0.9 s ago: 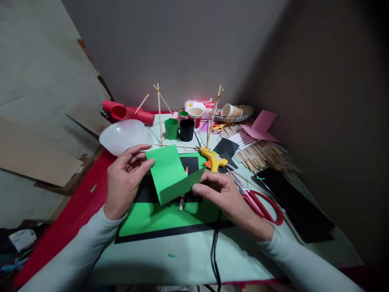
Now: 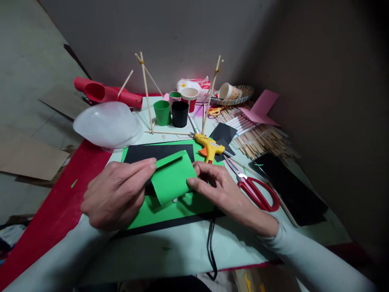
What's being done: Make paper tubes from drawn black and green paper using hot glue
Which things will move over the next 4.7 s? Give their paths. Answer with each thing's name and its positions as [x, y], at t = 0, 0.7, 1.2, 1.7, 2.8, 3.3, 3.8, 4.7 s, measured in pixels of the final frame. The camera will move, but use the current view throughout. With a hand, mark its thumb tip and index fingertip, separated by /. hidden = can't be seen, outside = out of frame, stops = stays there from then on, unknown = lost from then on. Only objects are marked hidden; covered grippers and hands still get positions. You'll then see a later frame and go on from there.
curled green paper piece: [173, 177] [169, 170] [176, 164] [173, 159] [176, 162] [174, 162] [179, 163] [154, 121]
left hand: [146, 180]/[160, 166] [146, 161]/[151, 155] [153, 163]/[154, 158] [156, 167]/[158, 166] [164, 167]/[155, 167] [167, 171]/[158, 171] [158, 175]/[166, 177] [145, 118]/[149, 125]
right hand: [186, 178]/[203, 187] [184, 180]/[190, 186] [191, 166]/[198, 180] [189, 170]/[191, 181] [190, 173]/[199, 178] [184, 178]/[191, 183] [190, 178]/[189, 186] [188, 186]/[176, 181]

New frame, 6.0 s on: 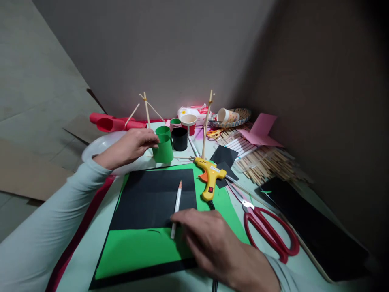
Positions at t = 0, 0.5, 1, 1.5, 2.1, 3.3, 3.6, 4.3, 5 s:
curled green paper piece: [162, 148] [178, 249] [179, 226] [178, 205] [167, 214] [162, 224] [159, 216] [165, 223] [168, 225]
left hand: [157, 145]/[159, 149] [177, 221]/[181, 216] [155, 192]/[152, 198] [162, 214]/[159, 228] [140, 221]/[144, 230] [158, 207]/[148, 218] [151, 204]/[137, 218] [157, 211]/[149, 212] [154, 212]/[153, 217]
right hand: [186, 232]/[169, 224] [176, 232]/[184, 215] [192, 204]/[196, 206] [194, 198]/[199, 199] [177, 230]/[185, 236] [187, 202]/[189, 223] [187, 203]/[190, 206] [182, 214]/[181, 196] [192, 219]/[179, 221]

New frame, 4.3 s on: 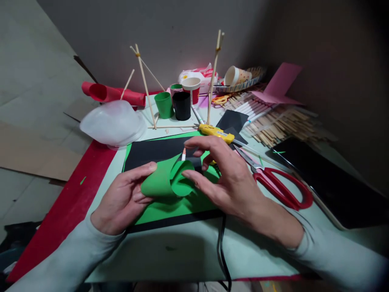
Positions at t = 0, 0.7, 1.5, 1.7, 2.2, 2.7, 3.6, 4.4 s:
curled green paper piece: [168, 178] [171, 178] [161, 155] [163, 153] [154, 117] [163, 109] [167, 112] [170, 102]
left hand: [160, 169]/[152, 171] [156, 167]/[155, 174] [138, 171]/[141, 170] [150, 169]/[152, 165] [147, 148]/[150, 143] [163, 121]/[160, 119] [167, 126]/[162, 126] [150, 116]/[156, 118]
right hand: [186, 168]/[184, 149] [197, 171]/[183, 173] [176, 186]/[183, 166] [184, 168]/[184, 168] [163, 122]/[162, 129] [162, 109]/[159, 98] [163, 113]/[160, 104] [181, 90]/[183, 101]

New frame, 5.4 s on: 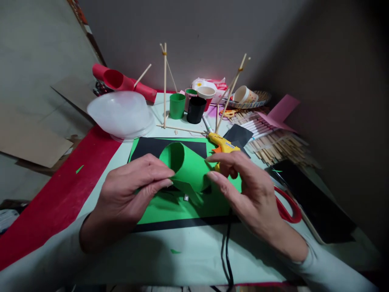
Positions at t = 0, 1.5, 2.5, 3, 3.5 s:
curled green paper piece: [186, 167] [178, 221] [162, 166] [158, 159] [154, 152]
left hand: [171, 178]/[176, 183] [174, 188]/[173, 192] [157, 162]/[152, 158] unknown
right hand: [209, 174]/[205, 163] [180, 179]/[178, 142] [238, 167]/[235, 171] [216, 153]/[224, 148] unknown

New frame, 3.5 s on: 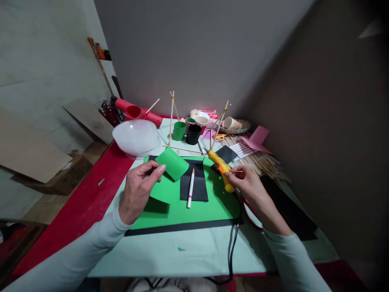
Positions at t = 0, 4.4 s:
curled green paper piece: [168, 169] [182, 174]
left hand: [166, 167]/[162, 176] [175, 179]/[176, 190]

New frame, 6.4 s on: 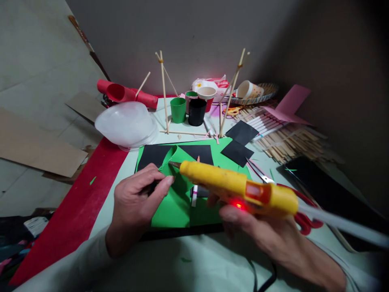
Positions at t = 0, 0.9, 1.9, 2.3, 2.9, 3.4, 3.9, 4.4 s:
curled green paper piece: [176, 172] [168, 168] [192, 176] [202, 166] [197, 176] stops
yellow hot glue gun: [237, 187] [243, 167] [235, 164] stops
left hand: [169, 177]/[169, 191] [164, 166]/[160, 173] [174, 177]/[176, 176] [179, 183]/[185, 192] [178, 183]/[160, 172] [179, 184]/[160, 169] [180, 182]/[160, 167] [177, 181]/[167, 165]
right hand: [219, 208]/[216, 214] [237, 158]/[226, 161] [207, 169]/[211, 181] [219, 163]/[220, 175] [209, 176]/[213, 192] [207, 179]/[210, 193] [207, 182]/[208, 193] [206, 186]/[206, 200]

